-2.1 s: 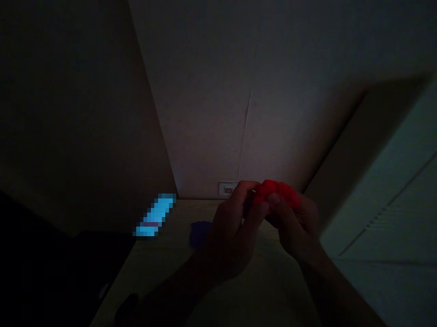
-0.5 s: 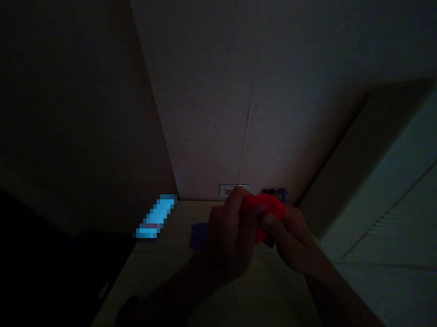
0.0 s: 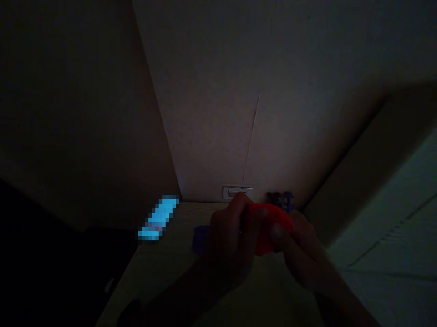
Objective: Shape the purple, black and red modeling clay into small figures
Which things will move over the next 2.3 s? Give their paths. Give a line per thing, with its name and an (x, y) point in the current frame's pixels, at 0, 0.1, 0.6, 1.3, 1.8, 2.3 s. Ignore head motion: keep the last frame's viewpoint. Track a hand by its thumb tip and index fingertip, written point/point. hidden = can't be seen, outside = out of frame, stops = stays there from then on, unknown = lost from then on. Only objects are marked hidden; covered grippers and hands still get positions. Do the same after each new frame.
red modeling clay: (268, 225) (267, 226) (258, 223) (264, 222) (259, 219) (265, 257)
left hand: (263, 205)/(254, 227) (263, 206)/(252, 226) (245, 192)/(249, 219) (273, 214)/(265, 226) (256, 199)/(257, 217) (264, 252)/(264, 254)
right hand: (271, 224)/(272, 252) (277, 218)/(273, 247) (266, 205)/(269, 239) (267, 196)/(274, 230) (259, 203)/(261, 224) (266, 266)/(263, 261)

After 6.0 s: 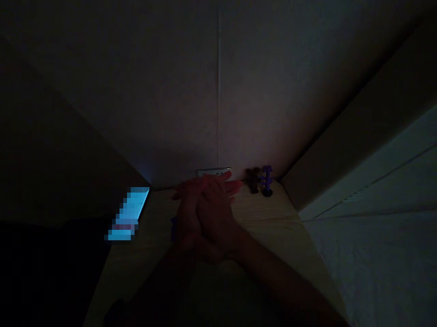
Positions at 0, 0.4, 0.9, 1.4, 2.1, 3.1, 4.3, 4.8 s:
red modeling clay: hidden hidden (189, 206) (209, 176) (206, 179) (215, 196) (217, 216) (215, 202)
right hand: (169, 213)/(175, 202) (176, 229)/(171, 185) (196, 213)/(194, 189) (213, 188)/(220, 181) (203, 196)/(212, 192) (214, 188)/(221, 210) (216, 186)/(228, 212) (217, 182)/(225, 204)

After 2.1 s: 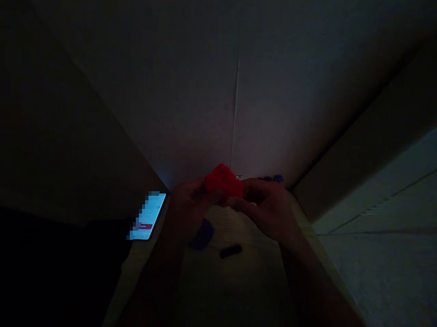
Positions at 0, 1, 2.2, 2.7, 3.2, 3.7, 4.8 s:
red modeling clay: (224, 183) (233, 199) (234, 217) (232, 204) (227, 191) (227, 188) (212, 194)
left hand: (227, 188)/(226, 188) (234, 195)/(234, 201) (235, 191)/(227, 209) (232, 187)/(231, 195) (238, 196)/(231, 189) (225, 185)/(228, 187) (212, 189)/(220, 172)
right hand: (223, 198)/(229, 196) (233, 191)/(237, 212) (234, 190)/(244, 214) (234, 186)/(241, 207) (235, 187)/(236, 199) (230, 193)/(237, 200) (233, 192)/(230, 180)

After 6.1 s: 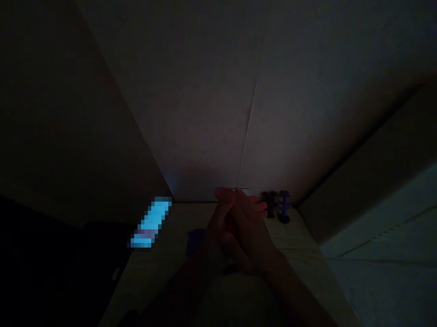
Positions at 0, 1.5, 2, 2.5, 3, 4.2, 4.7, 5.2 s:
red modeling clay: hidden (239, 213) (242, 215) (241, 224) (242, 225) (237, 221) (238, 220) (241, 219)
right hand: (219, 234)/(213, 197) (236, 216)/(235, 199) (238, 217)/(242, 200) (244, 216)/(241, 208) (246, 215)/(241, 210) (240, 216)/(234, 206) (242, 215)/(241, 199) (245, 210)/(241, 200)

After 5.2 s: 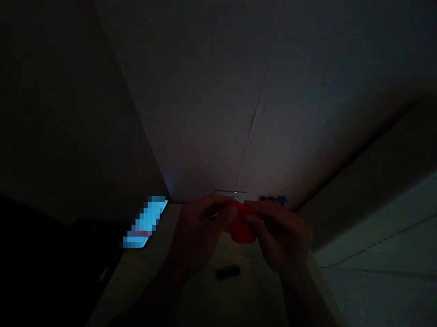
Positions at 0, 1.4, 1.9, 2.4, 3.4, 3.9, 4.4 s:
right hand: (245, 214)/(242, 204) (241, 220)/(237, 207) (240, 220)/(236, 213) (240, 216)/(240, 212) (239, 220)/(240, 204) (243, 216)/(241, 205) (246, 215)/(238, 212)

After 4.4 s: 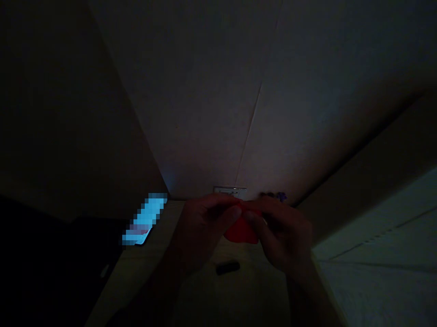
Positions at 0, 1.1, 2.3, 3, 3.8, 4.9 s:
red modeling clay: (242, 224) (235, 220) (237, 225) (234, 223) (237, 223) (235, 214)
left hand: (242, 208)/(243, 206) (233, 200)/(234, 205) (236, 209)/(234, 208) (236, 206)/(238, 210) (238, 205)/(242, 208) (231, 197)/(233, 199)
right hand: (245, 211)/(237, 208) (235, 220)/(232, 202) (239, 216)/(233, 210) (237, 217)/(237, 210) (244, 212)/(237, 202) (238, 216)/(240, 195)

